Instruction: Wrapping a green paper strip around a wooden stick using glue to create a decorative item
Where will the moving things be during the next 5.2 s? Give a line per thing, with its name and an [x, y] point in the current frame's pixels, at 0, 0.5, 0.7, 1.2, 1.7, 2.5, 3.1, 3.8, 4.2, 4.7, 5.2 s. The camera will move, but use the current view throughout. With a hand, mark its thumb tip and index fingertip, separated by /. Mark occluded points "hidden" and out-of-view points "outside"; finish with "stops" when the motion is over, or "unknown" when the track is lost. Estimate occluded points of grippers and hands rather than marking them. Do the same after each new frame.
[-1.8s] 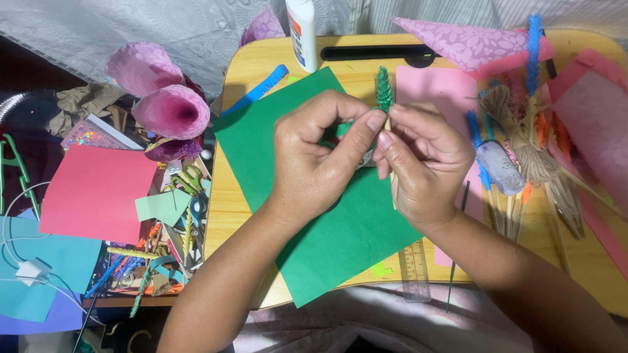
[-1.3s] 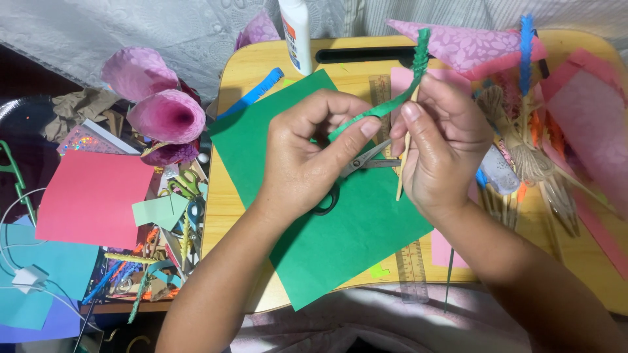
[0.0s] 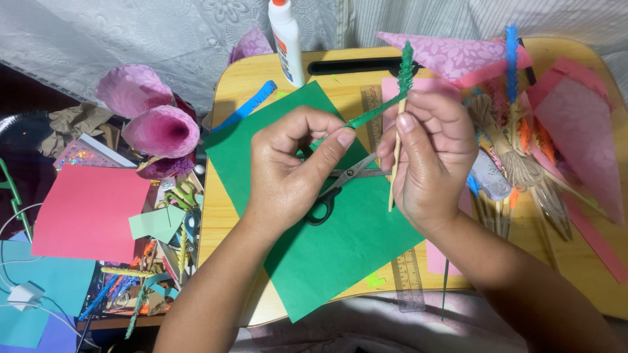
wooden stick with green wrapped tip: [399, 126] [399, 128] [399, 126] [395, 130] [393, 127] [391, 131] [388, 132] stops
right hand: [405, 118]/[413, 101] [394, 123]/[411, 110] [395, 123]/[410, 110] [396, 125]/[407, 106] [397, 123]/[409, 107] [389, 127]/[402, 115] [391, 127]/[400, 118] [386, 133]/[398, 119] stops

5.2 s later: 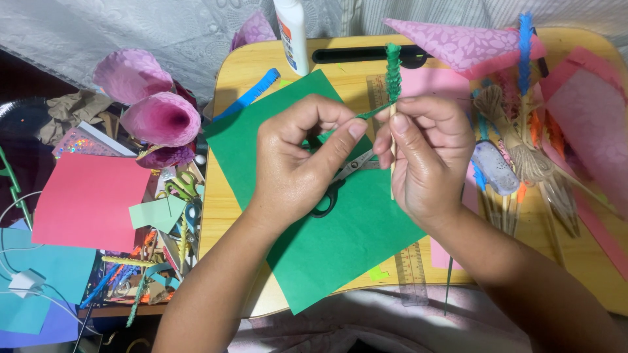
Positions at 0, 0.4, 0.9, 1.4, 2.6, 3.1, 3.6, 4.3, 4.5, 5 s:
wooden stick with green wrapped tip: [394, 123] [392, 123] [393, 124] [389, 126] [379, 136] [389, 127] [387, 126] [385, 127] stops
left hand: [361, 124]/[354, 132] [364, 128]/[357, 138] [361, 126]/[354, 134] [359, 126]/[352, 135] [365, 123]/[358, 139] [366, 126]/[359, 139] [366, 128]/[359, 140] [366, 126]/[356, 142] [367, 127]/[359, 144] [369, 128]/[360, 145]
right hand: [398, 120]/[404, 110] [397, 122]/[402, 109] [387, 130]/[403, 111] [387, 131]/[398, 112] [376, 136]/[381, 125] [388, 129]/[397, 124] [389, 128]/[396, 117] [383, 135]/[394, 117] [382, 136]/[393, 117] [381, 137]/[392, 123]

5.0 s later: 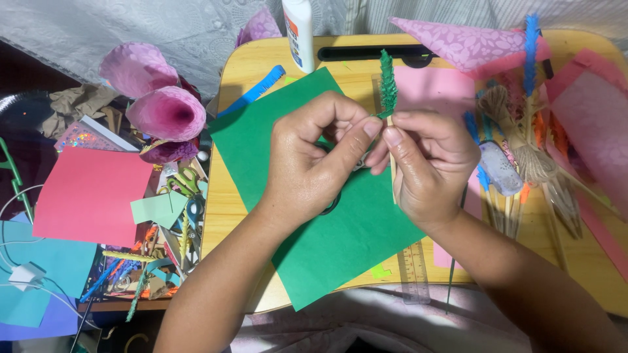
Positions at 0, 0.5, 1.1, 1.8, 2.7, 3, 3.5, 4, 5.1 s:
left hand: [380, 123]/[370, 141] [380, 122]/[370, 139] [379, 121]/[369, 139] [379, 122]/[371, 136] [370, 120]/[362, 119] [368, 118]/[358, 125] [369, 118]/[359, 126] [367, 117]/[358, 127] [372, 118]/[362, 133]
right hand: [389, 133]/[400, 120] [381, 135]/[398, 123] [384, 133]/[403, 124] [386, 131]/[397, 120] [394, 121]/[403, 108] [396, 123]/[405, 108] [397, 124]/[402, 107] [386, 135]/[399, 114] [392, 129]/[395, 110]

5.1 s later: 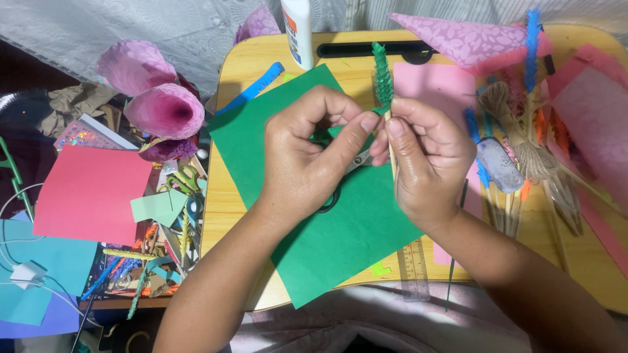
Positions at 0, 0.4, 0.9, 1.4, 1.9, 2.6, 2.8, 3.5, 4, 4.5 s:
wooden stick with green wrapped tip: [389, 121] [388, 120] [387, 124] [386, 125] [388, 123] [388, 122] [387, 121] [386, 122] [386, 123] [402, 110]
green paper strip: [376, 112] [377, 112] [340, 132] [339, 133] [340, 132] [339, 133] [339, 133] [337, 133] [337, 136] [381, 107]
left hand: [371, 114]/[360, 129] [372, 115]/[362, 129] [376, 116]/[363, 134] [375, 116]/[364, 132] [376, 117]/[369, 128] [375, 117]/[367, 129] [375, 116]/[367, 131] [378, 114]/[368, 131] [381, 116]/[372, 134] [373, 117]/[366, 121]
right hand: [392, 125]/[395, 106] [388, 129]/[395, 110] [387, 130]/[391, 112] [389, 132]/[390, 112] [392, 126]/[395, 111] [387, 129]/[401, 117] [385, 128]/[399, 116] [385, 130]/[397, 117] [390, 130]/[397, 120] [405, 109]/[411, 100]

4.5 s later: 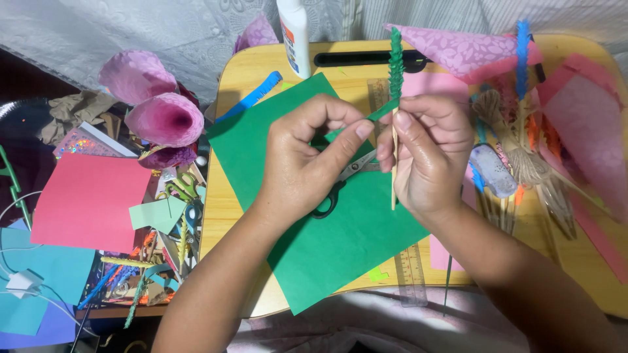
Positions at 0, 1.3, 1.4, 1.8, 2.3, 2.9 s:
wooden stick with green wrapped tip: [395, 119] [392, 121] [392, 121] [391, 123] [388, 123] [384, 124]
right hand: [399, 117]/[404, 109] [397, 124]/[398, 111] [396, 124]/[398, 111] [392, 131]/[400, 120] [387, 130]/[398, 119] [387, 131]/[393, 123]

